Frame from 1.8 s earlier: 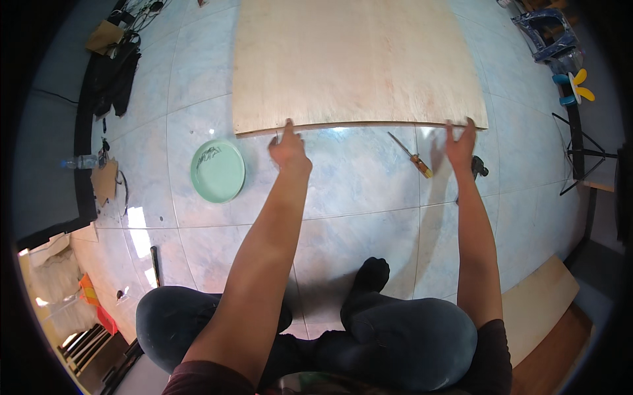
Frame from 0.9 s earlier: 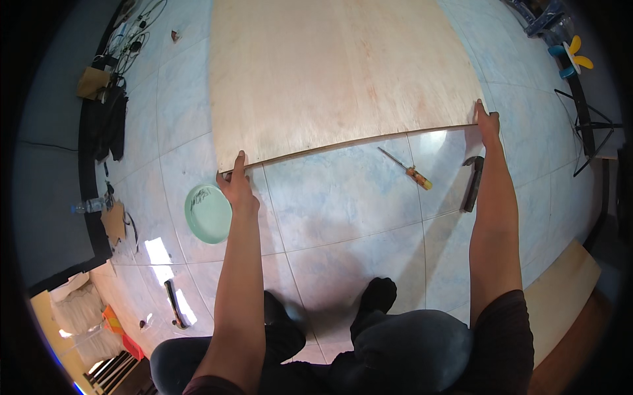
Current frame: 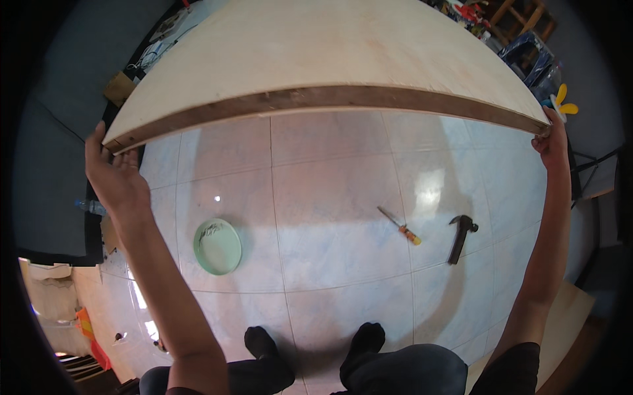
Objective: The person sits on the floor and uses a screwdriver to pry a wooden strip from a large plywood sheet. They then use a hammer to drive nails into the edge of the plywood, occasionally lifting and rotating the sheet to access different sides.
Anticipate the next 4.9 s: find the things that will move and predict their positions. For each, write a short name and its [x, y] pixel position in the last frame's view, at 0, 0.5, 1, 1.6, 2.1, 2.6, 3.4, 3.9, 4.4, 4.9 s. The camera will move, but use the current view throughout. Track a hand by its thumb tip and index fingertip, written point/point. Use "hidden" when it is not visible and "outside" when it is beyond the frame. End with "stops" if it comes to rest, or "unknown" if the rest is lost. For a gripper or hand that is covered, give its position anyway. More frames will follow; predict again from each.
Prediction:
large plywood panel: [326, 47] outside [343, 76] [341, 122] [342, 127] [344, 127] [347, 155] stops
left hand: [96, 128]/[107, 124] [75, 94]/[85, 91] [183, 155]/[182, 155] [234, 188]/[222, 193] [242, 187]/[227, 197] [245, 192]/[232, 199] [216, 227]/[210, 227] [208, 220]/[204, 223] [291, 202]/[291, 191] [365, 188]/[366, 183]
right hand: [548, 102]/[541, 113] [575, 96]/[555, 82] [518, 152]/[505, 147] [468, 171]/[461, 174] [463, 175]/[461, 178] [486, 152]/[498, 155] [392, 231]/[403, 220] [393, 231]/[402, 224] [396, 228]/[403, 223] [398, 228]/[405, 224]

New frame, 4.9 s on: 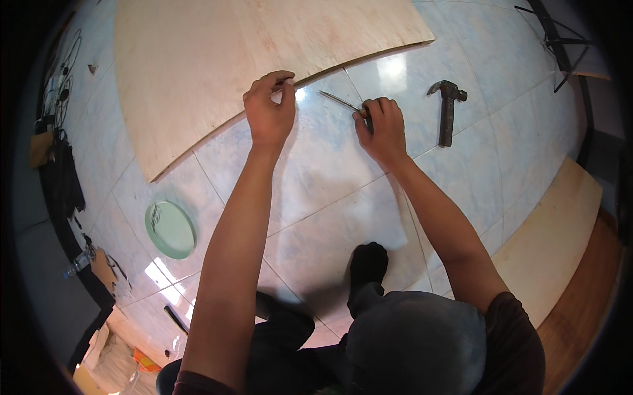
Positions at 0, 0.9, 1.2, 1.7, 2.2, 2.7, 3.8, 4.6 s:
yellow-handled screwdriver: [359, 111] [365, 110] [372, 103] [368, 111] [377, 127] stops
dark claw hammer: [447, 110] [447, 110] [447, 110] [447, 110] [448, 103] [407, 85] [315, 80] [308, 73]
left hand: [289, 81]/[290, 74] [295, 81]/[297, 75] [298, 79]/[298, 74] [298, 80]/[300, 71] [296, 77]/[292, 70] [293, 78]/[290, 72] [297, 81]/[290, 62] [297, 81]/[287, 60]
right hand: [359, 116]/[365, 109] [357, 118]/[363, 112] [358, 111]/[365, 107] [367, 119]/[372, 114] [438, 110]/[454, 115] [388, 94]/[392, 90] [315, 98]/[329, 90] [314, 93]/[326, 85]

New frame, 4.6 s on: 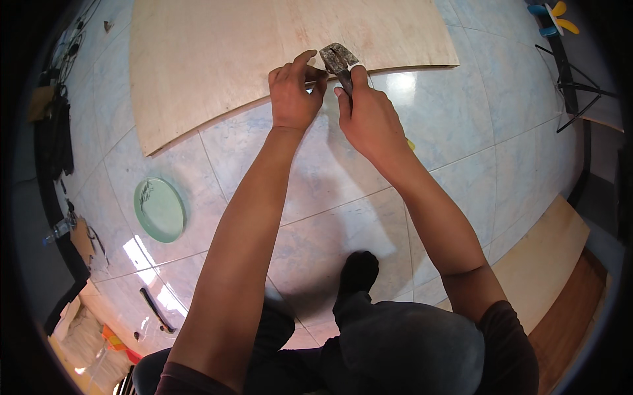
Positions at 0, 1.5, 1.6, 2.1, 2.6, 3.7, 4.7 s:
dark claw hammer: [342, 71] [351, 72] [354, 75] [363, 61] [369, 93] [363, 102] [337, 153]
left hand: [322, 77]/[317, 54] [320, 83]/[317, 56] [319, 87]/[318, 56] [316, 56]/[310, 35] [311, 58]/[296, 30] [310, 58]/[299, 30] [309, 57]/[293, 28]
right hand: [341, 93]/[354, 87] [345, 93]/[360, 87] [347, 95]/[362, 89] [354, 83]/[370, 75] [357, 110]/[368, 95] [347, 119]/[350, 103] [352, 168]/[350, 148]

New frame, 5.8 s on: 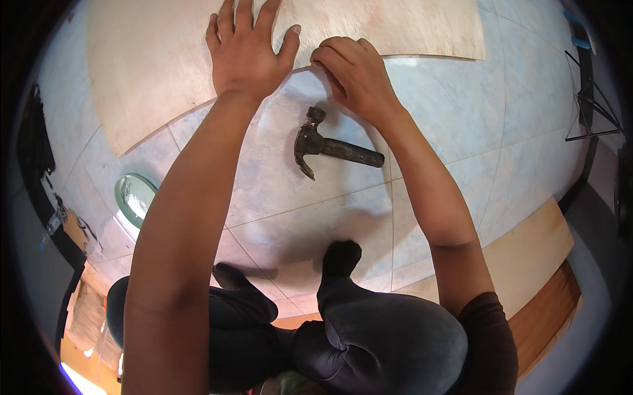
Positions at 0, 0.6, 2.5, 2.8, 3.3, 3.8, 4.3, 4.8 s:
dark claw hammer: [331, 148] [331, 148] [351, 102] [349, 102] [350, 110] [368, 99] [358, 81] [352, 133]
right hand: [323, 69]/[317, 61] [325, 68]/[319, 59] [343, 123]/[344, 111] [337, 121]/[339, 112] [335, 117]/[336, 113] [344, 120]/[347, 105] [338, 95]/[345, 89] [353, 144]/[361, 134]

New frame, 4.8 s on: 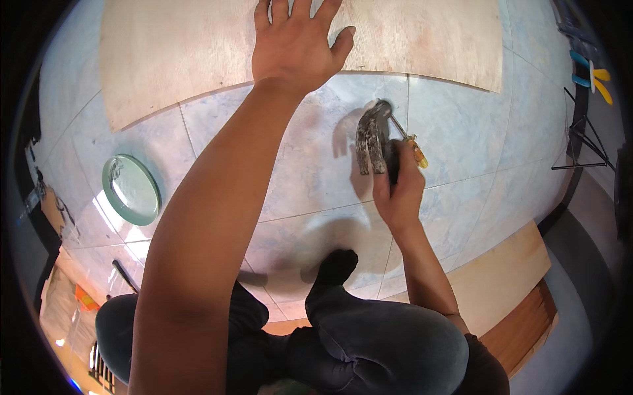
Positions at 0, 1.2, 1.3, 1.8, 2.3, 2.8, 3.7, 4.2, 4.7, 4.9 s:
dark claw hammer: [379, 145] [402, 107] [400, 94] [377, 68] [435, 56] [479, 136] [423, 211] [421, 215] [407, 201] [414, 207]
small metal nail: hidden hidden hidden hidden hidden hidden [372, 191] [371, 181] [365, 176] [363, 150]
left hand: [348, 30]/outside [348, 31]/outside [344, 31]/outside [341, 29]/outside [336, 23]/outside [339, 24]/outside [370, 199]/[373, 183] [368, 187]/[376, 175] [361, 179]/[371, 174] [356, 154]/[362, 149]
right hand: [379, 156]/[386, 147] [377, 75]/[388, 88] [371, 60]/[384, 77] [349, 16]/[369, 46] outside/[417, 7] [572, 85]/[515, 80] [501, 156]/[457, 164] [495, 158]/[453, 168] [455, 141]/[426, 161] [444, 150]/[423, 172]

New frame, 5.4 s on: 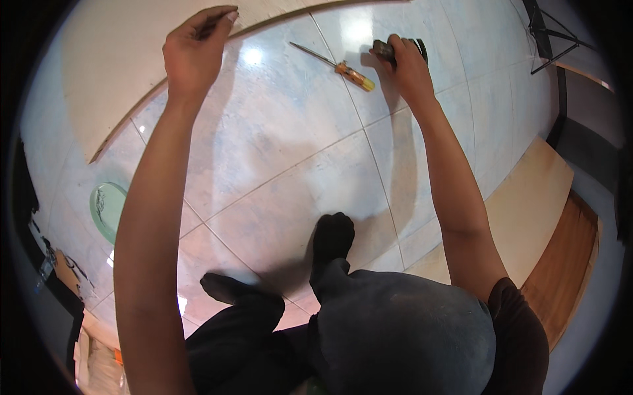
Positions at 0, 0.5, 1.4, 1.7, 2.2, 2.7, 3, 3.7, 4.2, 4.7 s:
yellow-handled screwdriver: [338, 67] [338, 67] [327, 51] [329, 24] [324, 51] [324, 57] [324, 57] hidden hidden hidden
dark claw hammer: [398, 51] [389, 64] [400, 67] [400, 67] [400, 67] [393, 68] [405, 76] [292, 15] [285, 8] [284, 8]
small metal nail: [235, 13] [256, 14] [255, 14] [255, 15] [260, 15] [257, 18] [264, 19] stops
left hand: [232, 19]/[233, 11] [253, 17]/[252, 10] [251, 15]/[253, 8] [251, 19]/[251, 10] [255, 21]/[259, 8] [254, 23]/[256, 11] [258, 25]/[260, 18] [258, 25]/[254, 2] stops
right hand: [381, 57]/[391, 50] [372, 75]/[377, 55] [329, 65]/[331, 60] [316, 30]/[330, 35] [320, 56]/[339, 50] [388, 58]/[421, 72] [395, 66]/[416, 77] [283, 26]/[294, 32] [270, 21]/[290, 28] [270, 22]/[287, 25]

